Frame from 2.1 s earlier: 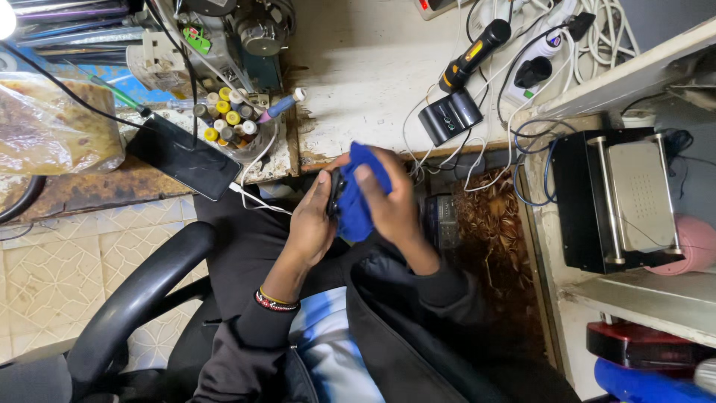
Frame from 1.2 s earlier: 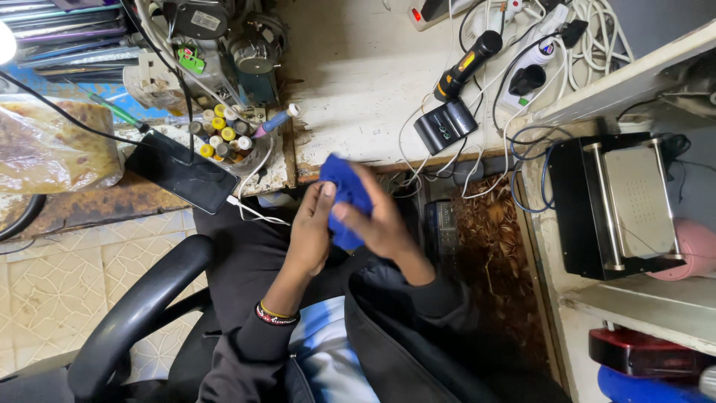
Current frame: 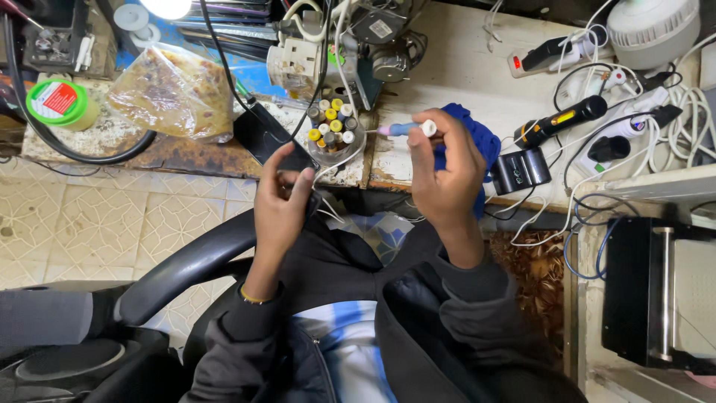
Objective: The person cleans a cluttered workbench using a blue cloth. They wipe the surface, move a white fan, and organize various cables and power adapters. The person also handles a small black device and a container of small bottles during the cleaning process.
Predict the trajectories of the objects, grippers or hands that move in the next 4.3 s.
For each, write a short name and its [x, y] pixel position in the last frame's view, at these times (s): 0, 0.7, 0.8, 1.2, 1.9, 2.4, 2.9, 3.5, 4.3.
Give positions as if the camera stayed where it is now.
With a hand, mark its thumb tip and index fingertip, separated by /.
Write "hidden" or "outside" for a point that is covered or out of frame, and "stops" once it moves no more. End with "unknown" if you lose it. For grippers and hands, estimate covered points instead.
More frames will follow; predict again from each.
clear container of yellow- and white-capped tools: [333, 130] [330, 131] [329, 129] [328, 128] [331, 125] [331, 127] [330, 128] [328, 139] [391, 196]
blue and pink screwdriver with white cap: [405, 130] [349, 129] [350, 129] [339, 142] [339, 140] [336, 136] [336, 136] [330, 146] [402, 201]
left hand: [309, 179]/[290, 154] [339, 164]/[313, 133] [339, 163]/[312, 133] [341, 164]/[313, 132] [339, 165]/[314, 132] [340, 164]/[313, 130] [340, 163]/[311, 130] [335, 171]/[304, 138] [320, 238]/[316, 202]
right hand: [418, 138]/[417, 122] [338, 140]/[342, 121] [341, 139]/[348, 123] [337, 147]/[332, 132] [333, 151]/[344, 145] [358, 152]/[353, 133] [363, 165]/[357, 144] [346, 177]/[362, 137] [373, 238]/[386, 196]

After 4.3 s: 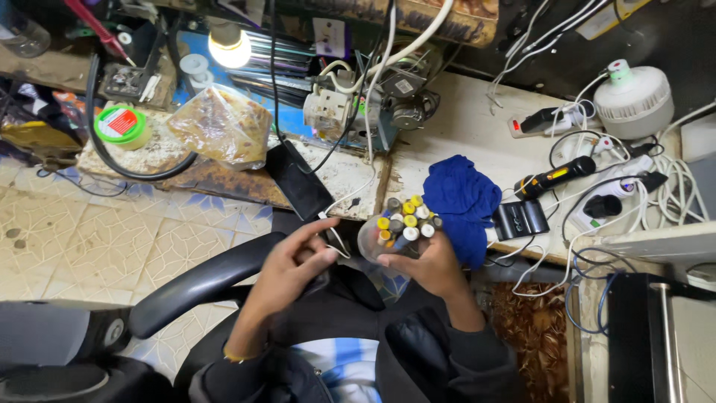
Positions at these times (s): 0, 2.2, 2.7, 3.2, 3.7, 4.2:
small black earbud case: [333, 238] hidden hidden [212, 280] [342, 275] [383, 275]
clear container of yellow- and white-capped tools: [401, 227] [458, 59] [463, 54] [461, 71] stops
right hand: [381, 266]/[395, 229] [400, 79]/[436, 52] [429, 74]/[442, 49] [421, 83]/[465, 72] [350, 317]/[367, 258] [363, 308]/[397, 255]

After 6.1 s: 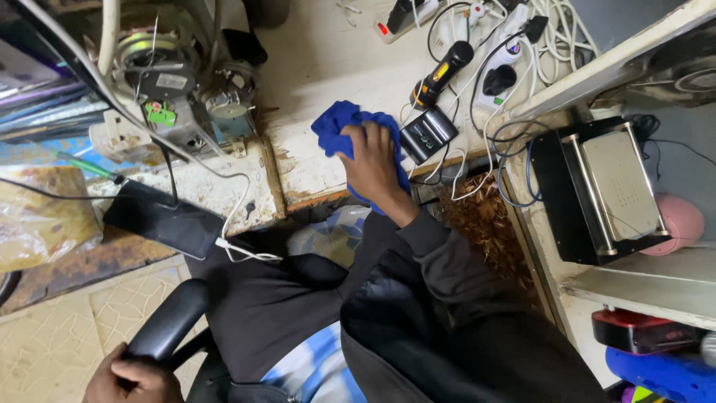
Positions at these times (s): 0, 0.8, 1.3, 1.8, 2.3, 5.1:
blue cloth: [341, 129] [406, 117] [353, 61] [329, 21] outside [338, 136]
black portable mini printer: [427, 134] [427, 134] [427, 134] [427, 134] [427, 134] [282, 51]
right hand: [339, 162]/[345, 140] [427, 74]/[419, 50] [391, 57]/[365, 50] [298, 45]/[326, 5] outside [308, 74]/[281, 30]

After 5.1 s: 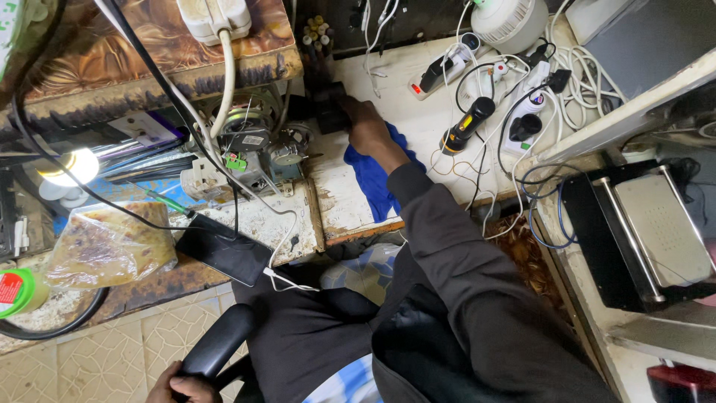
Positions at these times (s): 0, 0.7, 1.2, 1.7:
blue cloth: [373, 174] [373, 174] [376, 209] [380, 176]
left hand: [181, 365]/[187, 386] [175, 363]/[179, 381] [186, 375]/[172, 363] [177, 382]/[181, 367]
right hand: [350, 126]/[329, 92] [345, 143]/[354, 107] [378, 217]/[376, 200] [454, 133]/[495, 119]

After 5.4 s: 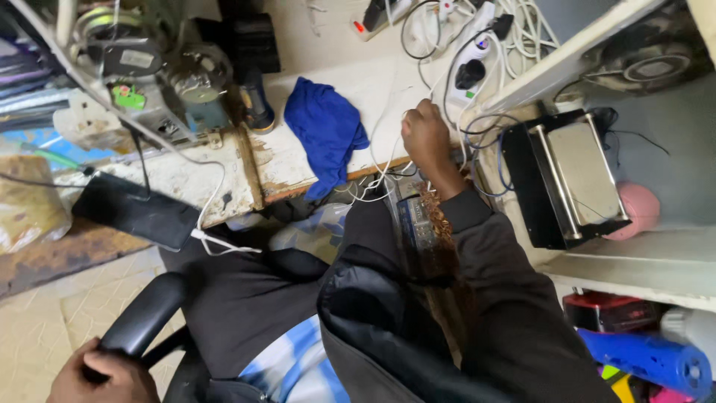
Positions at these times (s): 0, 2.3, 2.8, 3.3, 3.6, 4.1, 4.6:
blue cloth: [324, 129] [324, 129] [324, 129] [323, 110] [353, 102] [378, 115] [399, 26]
white power strip with red switch: [380, 13] [380, 13] [380, 13] [380, 13] [380, 13] [392, 14] outside
thin white charging cable: [392, 151] [423, 120] stops
right hand: [414, 129]/[414, 133] [355, 130]/[345, 119] [364, 140]/[355, 130] [309, 152]/[319, 126] [347, 139]/[352, 117] [337, 173]/[341, 150] [342, 54]/[351, 38]

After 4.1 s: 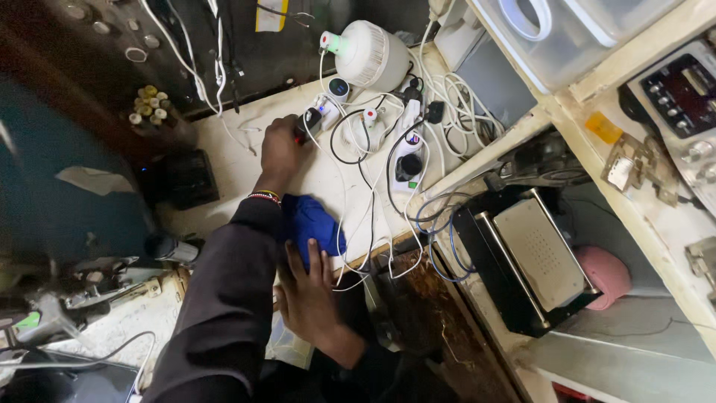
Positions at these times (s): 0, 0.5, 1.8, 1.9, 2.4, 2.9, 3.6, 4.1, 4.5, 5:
blue cloth: [311, 224] [321, 132] [299, 202] [299, 205] [299, 198] [295, 203] [297, 208] [297, 208] [300, 208] [324, 199]
white power strip with red switch: [317, 118] [298, 96] [293, 142] stops
large white light bulb: [369, 56] [369, 56] [369, 56] [369, 56] [337, 64] [343, 20] [228, 158] [187, 232] [176, 264] [251, 278]
left hand: [316, 147]/[299, 121] [298, 133]/[281, 125] [264, 138]/[263, 122] [267, 113]/[271, 103] [314, 103]/[303, 101] [321, 69]/[309, 77] [253, 198]/[261, 185] [252, 259]/[262, 250] [252, 295]/[259, 279] [277, 304]/[275, 282]
right hand: [278, 292]/[279, 265] [270, 170]/[279, 149] [274, 270]/[273, 238] [273, 268]/[272, 238] [273, 263]/[272, 240] [274, 263]/[272, 241] [278, 263]/[273, 241] [279, 267]/[273, 243] [275, 265]/[274, 247] [289, 282]/[302, 248]

